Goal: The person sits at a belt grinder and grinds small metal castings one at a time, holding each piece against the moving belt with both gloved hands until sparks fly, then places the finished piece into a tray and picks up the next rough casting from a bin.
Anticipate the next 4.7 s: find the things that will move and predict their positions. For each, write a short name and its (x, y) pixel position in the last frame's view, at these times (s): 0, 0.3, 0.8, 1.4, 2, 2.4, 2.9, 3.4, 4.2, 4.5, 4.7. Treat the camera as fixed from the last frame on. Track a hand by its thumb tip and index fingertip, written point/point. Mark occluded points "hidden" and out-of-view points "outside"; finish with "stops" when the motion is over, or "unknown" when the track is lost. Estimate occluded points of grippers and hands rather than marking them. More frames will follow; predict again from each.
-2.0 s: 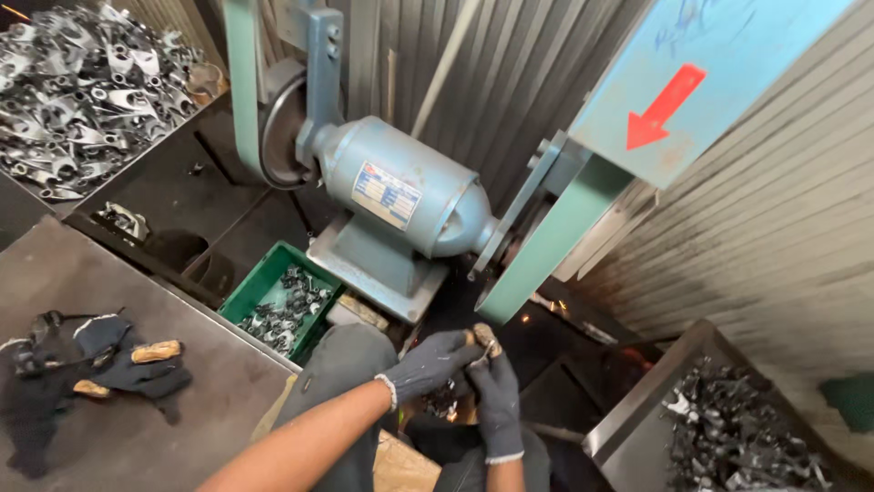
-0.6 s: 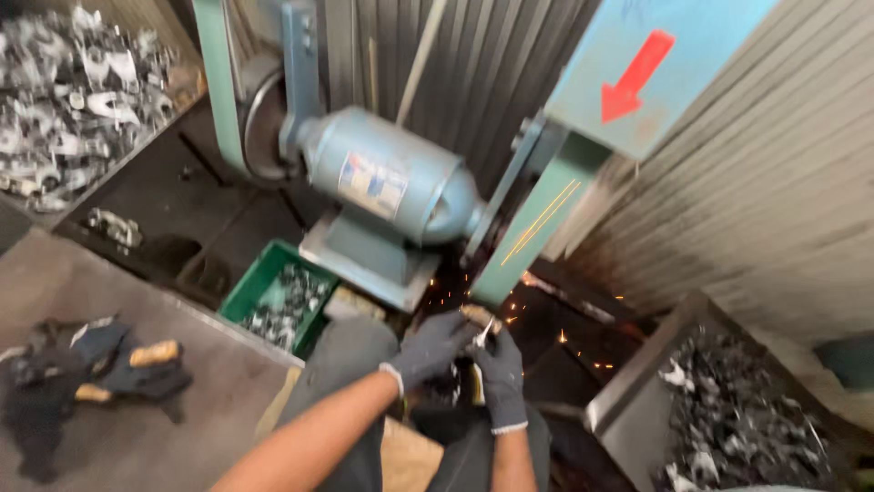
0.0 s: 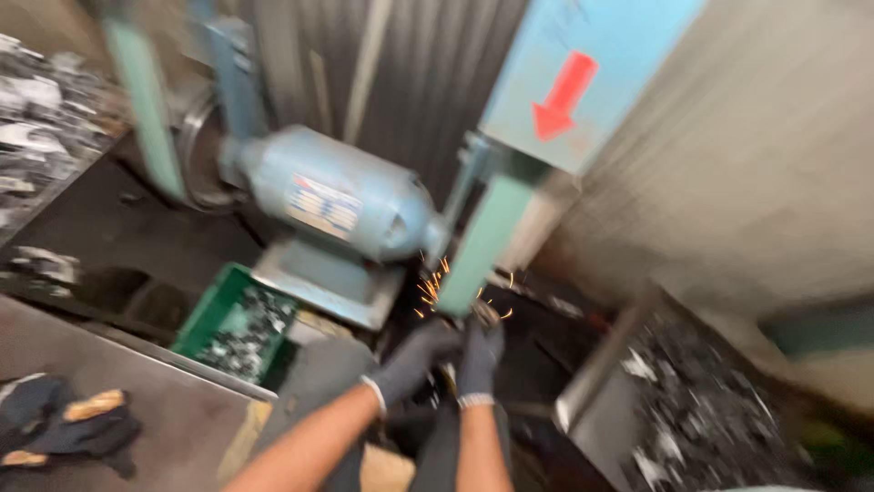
small metal fork casting: hidden hidden hidden (446, 395) (459, 354) (428, 326) (460, 361) (456, 335) (436, 328) (450, 336) (454, 335)
left hand: (464, 337)/(467, 346) (444, 355)/(440, 349) (458, 397)/(452, 393) (451, 383)/(454, 398) (448, 360)/(447, 339) (421, 326)/(411, 336) (452, 351)/(440, 355) (456, 337)/(453, 340) (433, 325)/(428, 343) (451, 333)/(444, 343) (447, 340)/(446, 330)
right hand: (479, 329)/(482, 317) (521, 343)/(529, 331) (628, 392)/(628, 382) (480, 399)/(484, 380) (453, 355)/(442, 344) (441, 338)/(435, 337) (466, 353)/(467, 343) (472, 347)/(465, 341) (449, 339)/(446, 334) (459, 339)/(451, 344) (458, 342)/(448, 339)

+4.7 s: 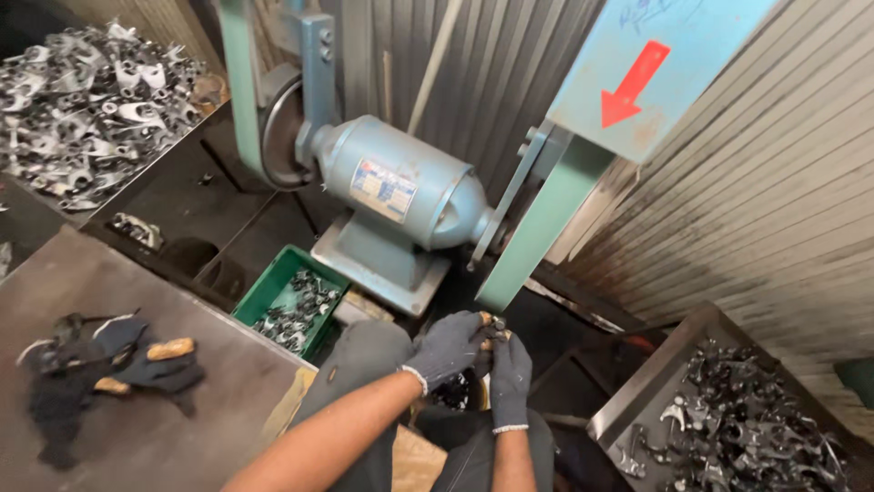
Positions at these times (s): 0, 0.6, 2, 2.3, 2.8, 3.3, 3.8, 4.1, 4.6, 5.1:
small metal fork casting: (494, 331) (478, 319) (479, 357) (487, 342) (483, 323) (475, 324) (475, 350) (481, 330) (490, 338) (509, 336)
left hand: (487, 334)/(487, 325) (473, 317)/(462, 323) (476, 350)/(472, 358) (481, 339)/(479, 350) (483, 338)/(481, 340) (476, 320)/(477, 335) (473, 336)/(471, 345) (475, 341)/(482, 338) (484, 342)/(476, 347) (484, 342)/(487, 339)
right hand: (497, 338)/(487, 334) (486, 337)/(479, 334) (478, 357)/(482, 328) (473, 352)/(474, 327) (476, 331)/(473, 313) (476, 333)/(472, 326) (469, 351)/(471, 324) (484, 340)/(478, 332) (504, 323)/(514, 307) (537, 349)/(543, 334)

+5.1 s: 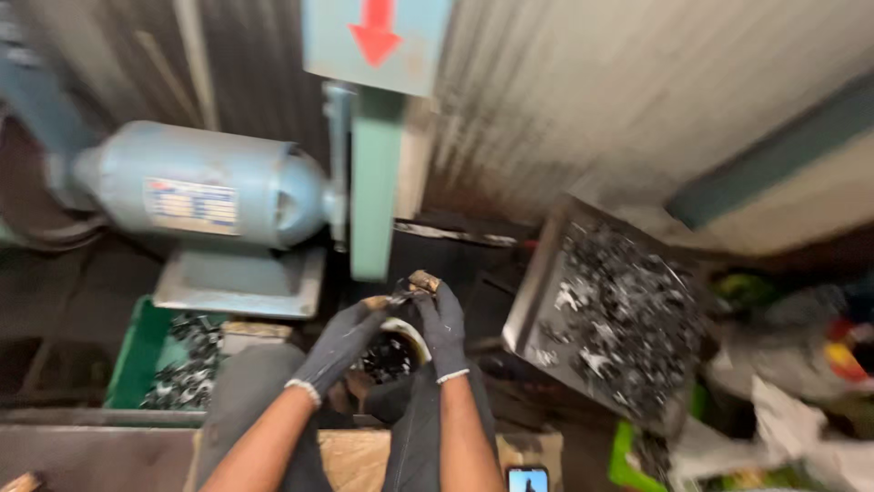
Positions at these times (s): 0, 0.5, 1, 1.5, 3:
small metal fork casting: hidden (567, 305) (380, 312) (352, 298) (379, 295)
left hand: (380, 312)/(383, 307) (416, 362)/(411, 357) (374, 322)/(368, 296) (360, 316)/(353, 286) (371, 294)/(362, 315)
right hand: (433, 296)/(433, 281) (545, 323)/(553, 310) (389, 316)/(379, 309) (362, 305)/(363, 301) (384, 307)/(380, 308)

